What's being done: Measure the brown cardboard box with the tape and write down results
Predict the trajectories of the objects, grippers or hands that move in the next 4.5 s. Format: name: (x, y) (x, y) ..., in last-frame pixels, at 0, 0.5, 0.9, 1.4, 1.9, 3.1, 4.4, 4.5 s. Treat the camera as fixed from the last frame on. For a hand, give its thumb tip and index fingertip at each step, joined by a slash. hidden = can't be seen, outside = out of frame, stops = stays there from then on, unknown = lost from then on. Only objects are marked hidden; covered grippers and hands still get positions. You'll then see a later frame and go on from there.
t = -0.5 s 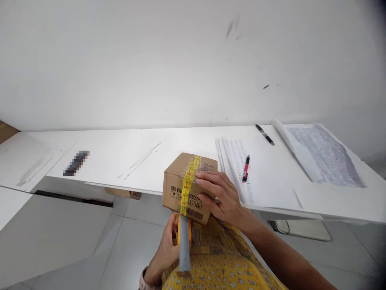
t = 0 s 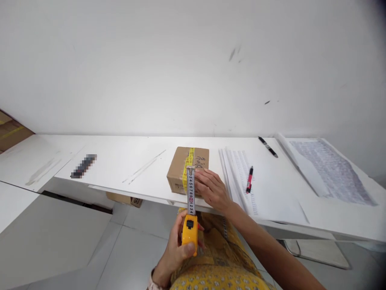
brown cardboard box: (188, 171) (191, 160) stops
yellow tape measure: (190, 234) (209, 242) (226, 220) (242, 161) (237, 164) (234, 163) stops
red and black pen: (250, 180) (250, 180) (250, 180) (248, 171) (284, 172) (279, 173) stops
left hand: (192, 244)/(194, 214) (213, 266)/(210, 224) (231, 238)/(223, 190) (247, 165)/(239, 144) (237, 169)/(239, 154) (251, 197)/(259, 187) stops
right hand: (199, 185)/(190, 181) (234, 189)/(230, 186) (241, 201)/(240, 195) (247, 172)/(246, 166) (278, 172)/(284, 168) (262, 172)/(269, 178) stops

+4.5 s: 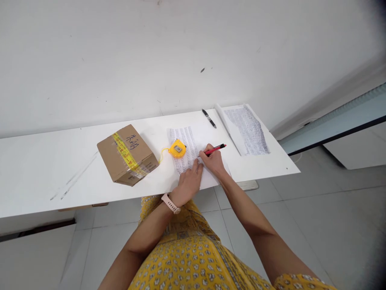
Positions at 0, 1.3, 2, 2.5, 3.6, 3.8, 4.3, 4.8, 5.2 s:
yellow tape measure: (177, 148) (177, 148) (177, 148) (182, 161) (123, 206) (127, 216) (131, 233) (89, 244) (54, 198)
red and black pen: (213, 150) (215, 149) (209, 157) (155, 176) stops
left hand: (195, 176)/(201, 164) (194, 177)/(201, 164) (191, 173)/(198, 162) (191, 170)/(178, 146) (108, 215)/(124, 199) (107, 226)/(127, 208) (114, 243)/(132, 206) (82, 259)/(110, 211) (44, 196)/(78, 174)
right hand: (201, 152)/(207, 157) (202, 152)/(208, 156) (205, 148)/(202, 146) (204, 149)/(201, 143) (122, 128)/(131, 137) (132, 135)/(137, 139) (126, 137)/(139, 144) (132, 126)/(144, 137) (144, 175)/(154, 182)

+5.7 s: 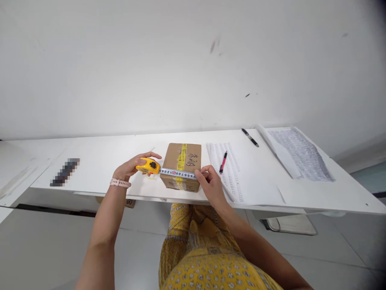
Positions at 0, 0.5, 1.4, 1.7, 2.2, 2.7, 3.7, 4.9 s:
yellow tape measure: (148, 166) (149, 165) (149, 165) (149, 166) (149, 165) (150, 166) (149, 167) (149, 199)
left hand: (147, 163)/(160, 158) (148, 163)/(160, 159) (147, 162)/(160, 159) (148, 163)/(160, 160) (148, 164)/(160, 159) (149, 164)/(162, 160) (149, 165)/(161, 160) (141, 197)/(152, 188)
right hand: (196, 171)/(201, 176) (196, 171)/(201, 175) (197, 170)/(201, 174) (197, 169)/(202, 173) (193, 170)/(201, 173) (194, 170)/(201, 174) (195, 171)/(201, 173) (197, 191)/(205, 169)

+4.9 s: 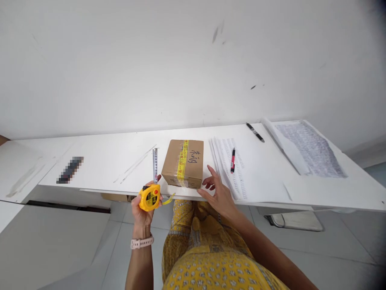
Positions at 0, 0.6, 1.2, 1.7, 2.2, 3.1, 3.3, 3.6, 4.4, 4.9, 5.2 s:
brown cardboard box: (183, 164) (187, 165) (184, 166) (182, 165) (183, 162) (173, 153) stops
yellow tape measure: (150, 197) (151, 191) (178, 203) (184, 201) (186, 203) (175, 222) (200, 229) (218, 210) (231, 149) (226, 149) (226, 149)
red and black pen: (233, 160) (233, 160) (233, 160) (233, 160) (233, 160) (233, 160) (233, 160) (233, 160) (261, 158) (259, 159) (264, 165)
left hand: (143, 196)/(154, 186) (142, 192)/(156, 175) (172, 201)/(180, 187) (180, 200)/(183, 185) (187, 205)/(184, 188) (172, 231)/(173, 201) (197, 239)/(197, 210) (223, 223)/(210, 182) (230, 155)/(234, 146) (251, 197)/(250, 178) (249, 193)/(252, 175)
right hand: (199, 189)/(207, 167) (200, 158)/(205, 148) (193, 153)/(192, 145) (192, 149)/(181, 144) (192, 145)/(182, 141) (195, 168)/(190, 157) (231, 167)/(221, 163) (226, 195)/(220, 191) (264, 157)/(256, 151) (256, 153)/(249, 152) (247, 158)/(252, 160)

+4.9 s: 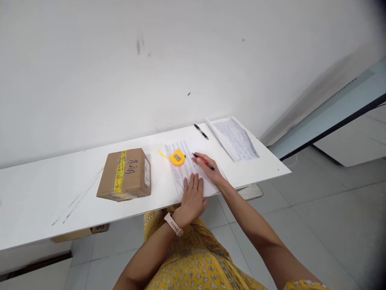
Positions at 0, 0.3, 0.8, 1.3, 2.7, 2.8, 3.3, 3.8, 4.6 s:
right hand: (198, 158)/(196, 156) (195, 163)/(199, 163) (196, 162)/(201, 165) stops

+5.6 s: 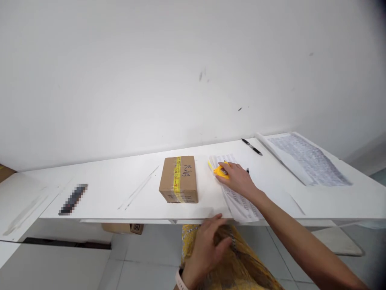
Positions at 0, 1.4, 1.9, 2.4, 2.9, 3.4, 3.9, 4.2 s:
yellow tape measure: (222, 172) (180, 241) (170, 220) (178, 224) (134, 199) (147, 181) (149, 183) (156, 218)
left hand: (227, 237)/(226, 219) (173, 245)/(189, 226) (161, 212)/(175, 204) (172, 218)/(181, 205) (128, 193)/(145, 184) (144, 173)/(156, 175) (146, 175)/(158, 176) (151, 210)/(166, 190)
right hand: (218, 175)/(219, 165) (183, 149)/(189, 155) (178, 155)/(178, 158) (177, 158)/(176, 160) (197, 167)/(204, 174) (189, 182)/(194, 185) (190, 182)/(196, 188) (200, 182)/(207, 188)

